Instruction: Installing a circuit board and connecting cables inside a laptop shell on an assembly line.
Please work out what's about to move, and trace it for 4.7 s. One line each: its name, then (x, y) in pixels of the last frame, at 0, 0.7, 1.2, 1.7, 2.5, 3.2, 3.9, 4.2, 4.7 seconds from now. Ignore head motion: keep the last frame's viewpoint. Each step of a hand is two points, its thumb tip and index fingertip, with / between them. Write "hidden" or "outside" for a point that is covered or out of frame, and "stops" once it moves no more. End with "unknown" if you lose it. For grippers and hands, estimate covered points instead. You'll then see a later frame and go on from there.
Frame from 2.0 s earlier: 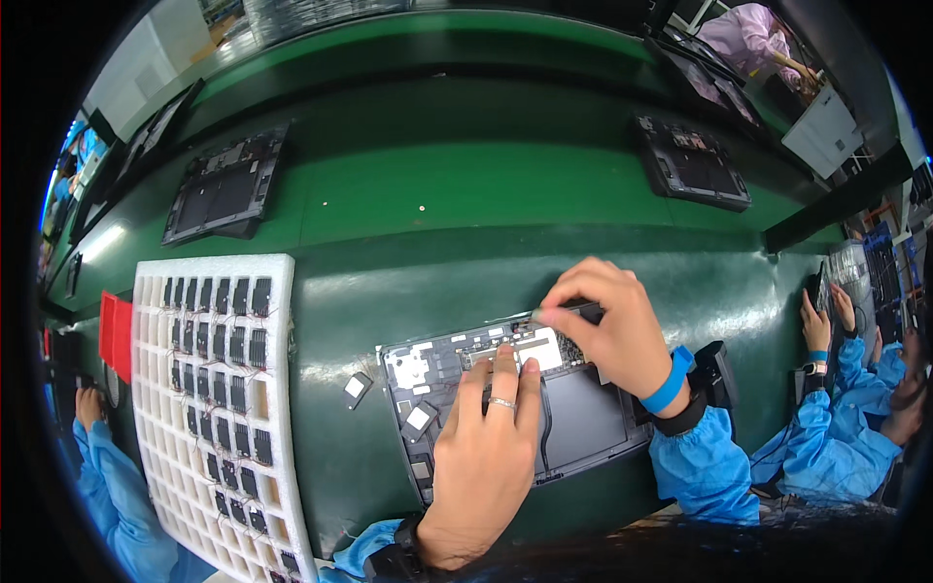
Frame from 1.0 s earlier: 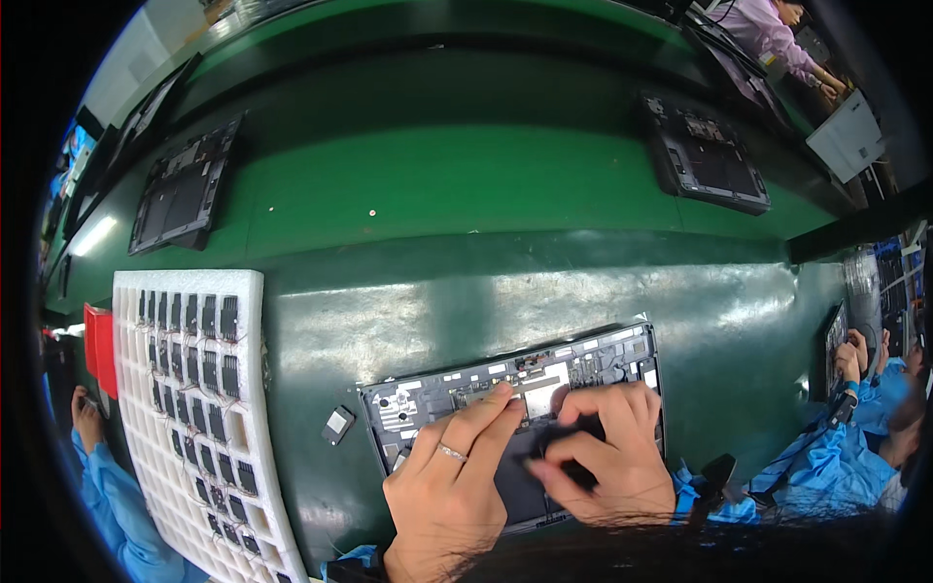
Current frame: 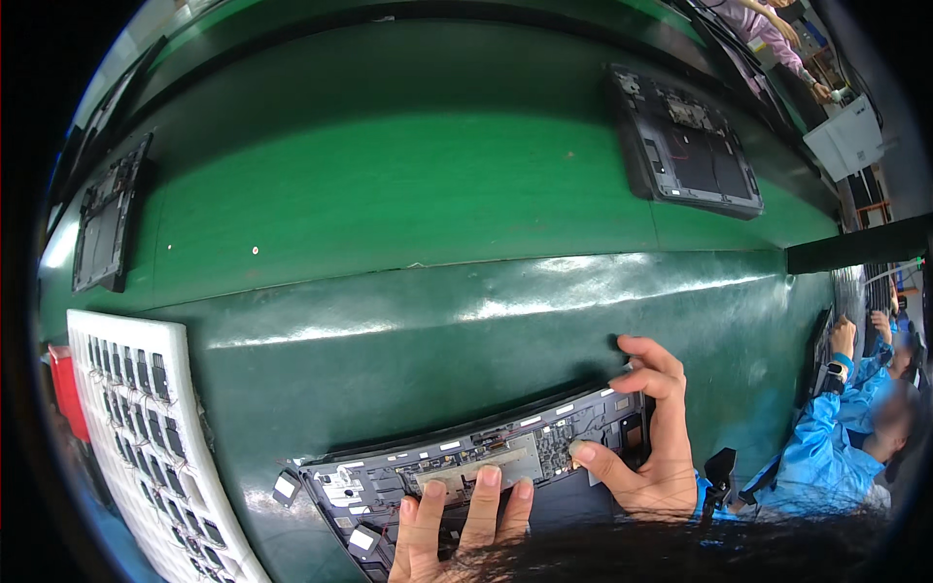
dark gray laptop shell: (478, 496) (509, 553) (268, 189) hidden hidden hidden hidden hidden hidden
dark gray laptop shell: (685, 141) (685, 141) (649, 132) (574, 440) (519, 488) (525, 497) (540, 531) stops
circuit board with silver shield: (687, 111) (687, 111) (687, 111) (687, 111) (533, 384) (547, 424) (552, 513) (552, 513) (555, 469)
small black wired speaker module: (287, 488) (287, 488) (284, 479) (281, 469) hidden hidden (445, 582) (449, 579) outside
left hand: (488, 520)/(509, 467) (530, 516)/(515, 439) (401, 218)/(380, 142) (312, 457)/(273, 429) (329, 431)/(318, 423) (333, 438)/(320, 441) (496, 563)/(485, 565) (526, 556)/(521, 535) (485, 550)/(476, 542)
right hand: (572, 453)/(616, 382) (726, 218)/(736, 202) (705, 160)/(703, 165) (678, 435)/(683, 392) (556, 405)/(558, 375) (584, 435)/(603, 397) (533, 549)/(527, 535) (563, 529)/(531, 520) (575, 479)/(589, 439)

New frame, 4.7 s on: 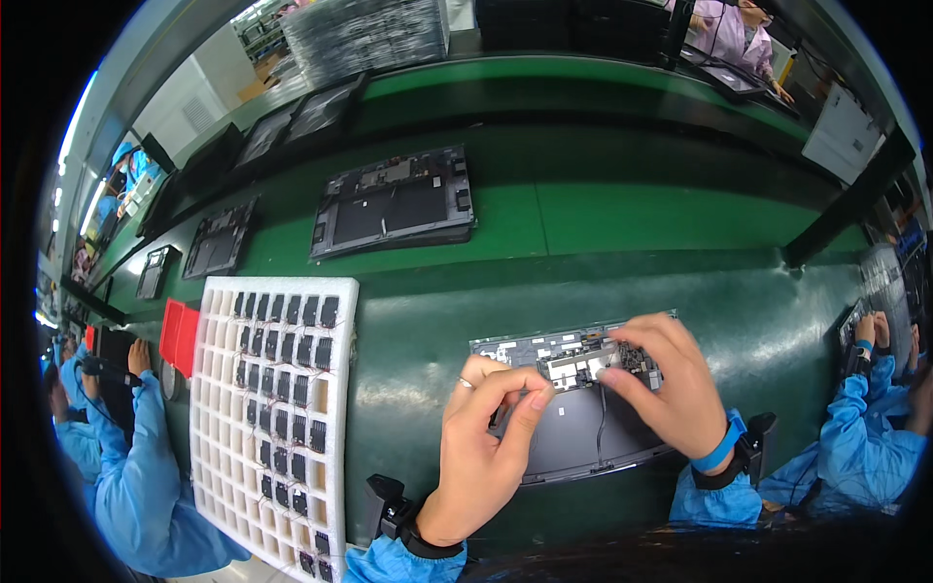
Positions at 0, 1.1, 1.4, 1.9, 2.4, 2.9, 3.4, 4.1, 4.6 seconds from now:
circuit board with silver shield: (592, 366) (606, 426) (606, 430) (618, 443) (616, 386) (605, 390) stops
left hand: (543, 393)/(538, 387) (519, 391)/(517, 389) (522, 394)/(522, 391) (531, 397)/(532, 393) (547, 411)/(550, 401) (548, 415)/(556, 405) (541, 422)/(557, 405) (540, 425)/(558, 408) (548, 421)/(559, 407)
right hand: (607, 380)/(612, 347) (609, 445)/(612, 406) (615, 453)/(611, 414) (617, 466)/(613, 434) (611, 381)/(611, 375) (596, 380)/(598, 374) (596, 382)/(597, 376) stops

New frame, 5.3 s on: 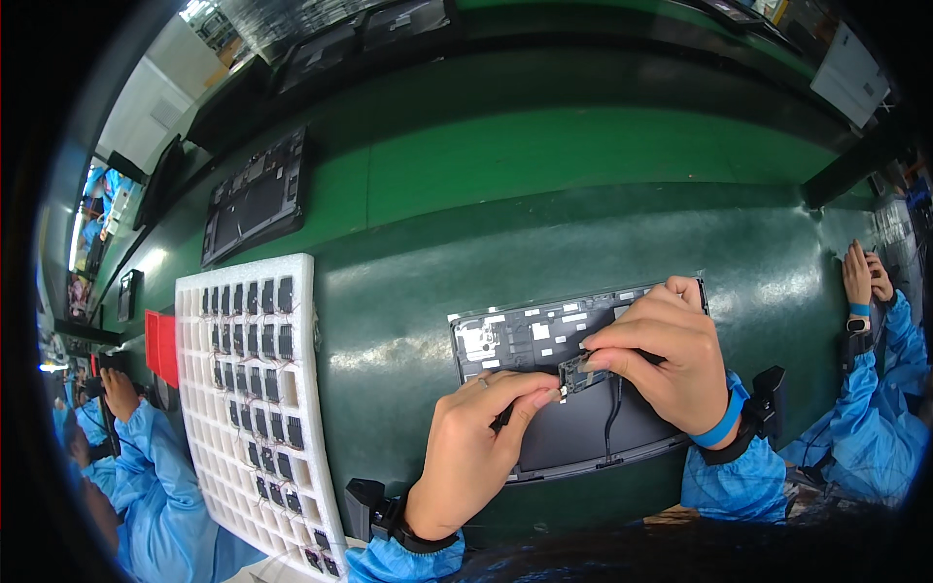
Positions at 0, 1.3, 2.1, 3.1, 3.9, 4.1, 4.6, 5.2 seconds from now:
dark gray laptop shell: (580, 380) (580, 380) (580, 380) (580, 380) (580, 380) (580, 380) (564, 381) (560, 386)
circuit board with silver shield: (601, 369) (597, 373) (597, 331) (574, 334) stops
small black wired speaker module: (504, 417) (506, 420) hidden hidden hidden hidden hidden (460, 374)
left hand: (548, 394)/(552, 379) (541, 390)/(543, 382) (535, 359)/(522, 353) (523, 354)/(504, 336) (527, 364)/(512, 333) (528, 372)/(525, 332) (532, 401)/(559, 350) (562, 401)/(572, 345)
right hand: (591, 363)/(593, 349) (586, 368)/(589, 353) (642, 333)/(637, 267) (626, 323)/(627, 293) (620, 327)/(623, 297) (618, 330)/(618, 300) (583, 459)/(596, 441) (613, 347)/(606, 296)

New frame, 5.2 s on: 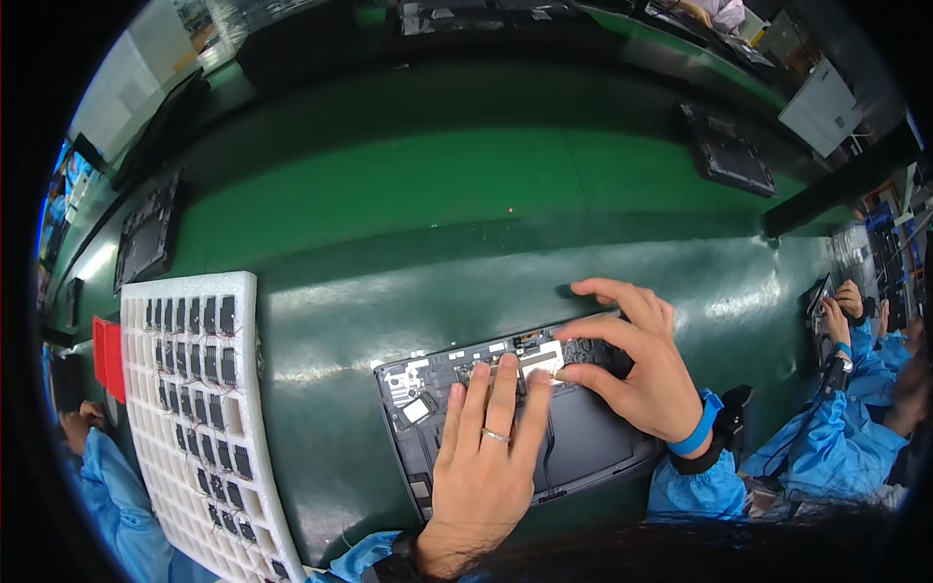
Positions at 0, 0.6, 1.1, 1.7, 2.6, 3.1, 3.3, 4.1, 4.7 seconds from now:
circuit board with silver shield: (534, 364) (537, 367) (540, 375) (543, 378) (552, 371) (545, 362) (540, 367) (529, 375) (537, 376)
left hand: (518, 432)/(528, 376) (506, 433)/(522, 370) (523, 430)/(529, 387) (497, 432)/(491, 371) (507, 416)/(517, 370) (493, 398)/(496, 358) (481, 394)/(484, 358) (470, 400)/(475, 365) (504, 434)/(525, 391)
right hand: (570, 376)/(564, 326) (576, 354)/(575, 350) (606, 399)/(623, 386) (609, 395)/(618, 381) (596, 387)/(589, 342) (582, 357)/(574, 330) (580, 357)/(569, 331) (582, 361)/(566, 336) (579, 379)/(585, 350)

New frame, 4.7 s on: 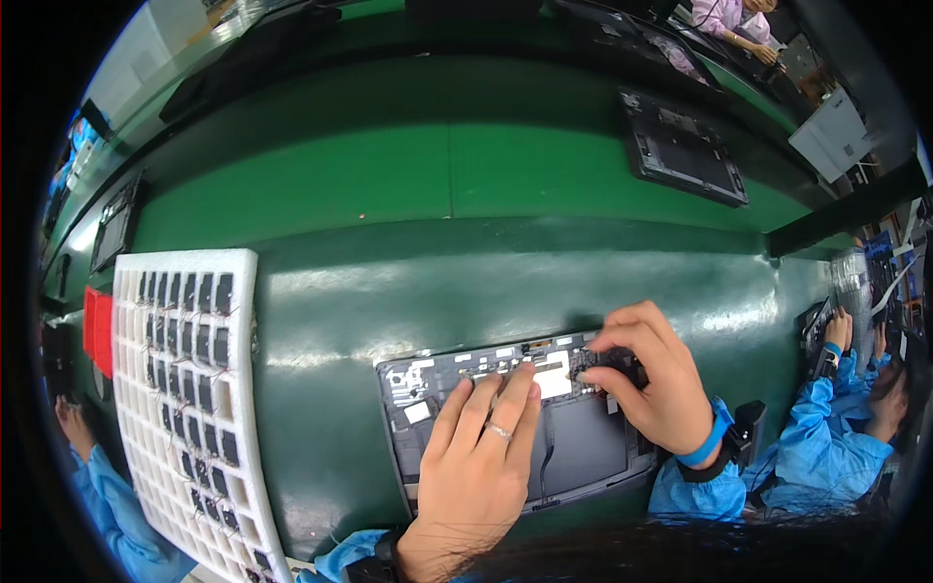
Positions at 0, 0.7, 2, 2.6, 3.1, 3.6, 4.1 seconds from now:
dark gray laptop shell: (519, 427) (528, 416) (520, 422) (537, 419) (410, 232) (283, 127) (119, 192)
dark gray laptop shell: (682, 147) (682, 147) (682, 147) (682, 147) (644, 127) (656, 374) (520, 366)
circuit board with silver shield: (542, 376) (555, 370) (540, 406) hidden hidden hidden hidden
left hand: (506, 433)/(531, 390) (524, 456)/(530, 410) (517, 471)/(529, 422) (577, 501)/(583, 399) (472, 298)/(460, 202) (323, 174)/(314, 121) (220, 418)/(202, 390)
right hand: (585, 382)/(594, 353) (586, 378)/(589, 346) (606, 409)/(613, 386) (733, 182)/(743, 189) (680, 152)/(687, 159) (708, 346)/(714, 321) (645, 365)/(667, 338)

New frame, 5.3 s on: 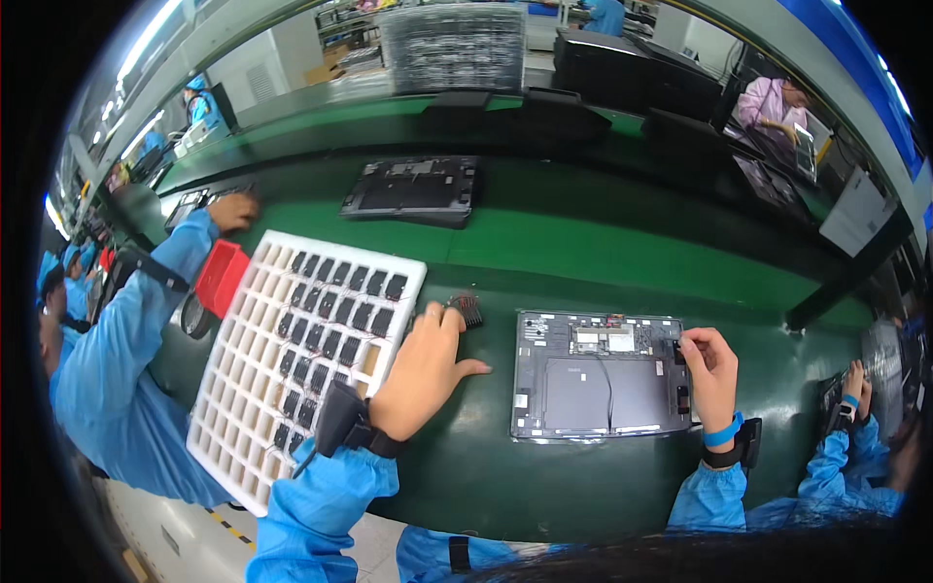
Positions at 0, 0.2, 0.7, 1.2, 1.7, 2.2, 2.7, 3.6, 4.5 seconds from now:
small black wired speaker module: hidden hidden (464, 325) (423, 321) (450, 339) (483, 360) (522, 384) (517, 349) (527, 360)
small black wired speaker module: (468, 309) (468, 309) (481, 324) (489, 345) stops
left hand: (479, 359)/(455, 322) (479, 347)/(451, 311) (466, 318)/(459, 311) (430, 322)/(424, 296) (537, 339)/(541, 345) (563, 387)/(568, 376) (563, 370)/(562, 366) (550, 335)/(547, 332) (557, 352)/(554, 352)
right hand: (683, 343)/(682, 339) (683, 342)/(680, 340) (670, 350)/(669, 346) (633, 326)/(635, 314) (614, 335)/(622, 314) (574, 371)/(576, 362) (598, 342)/(579, 348) (617, 325)/(619, 308) (609, 343)/(611, 323)

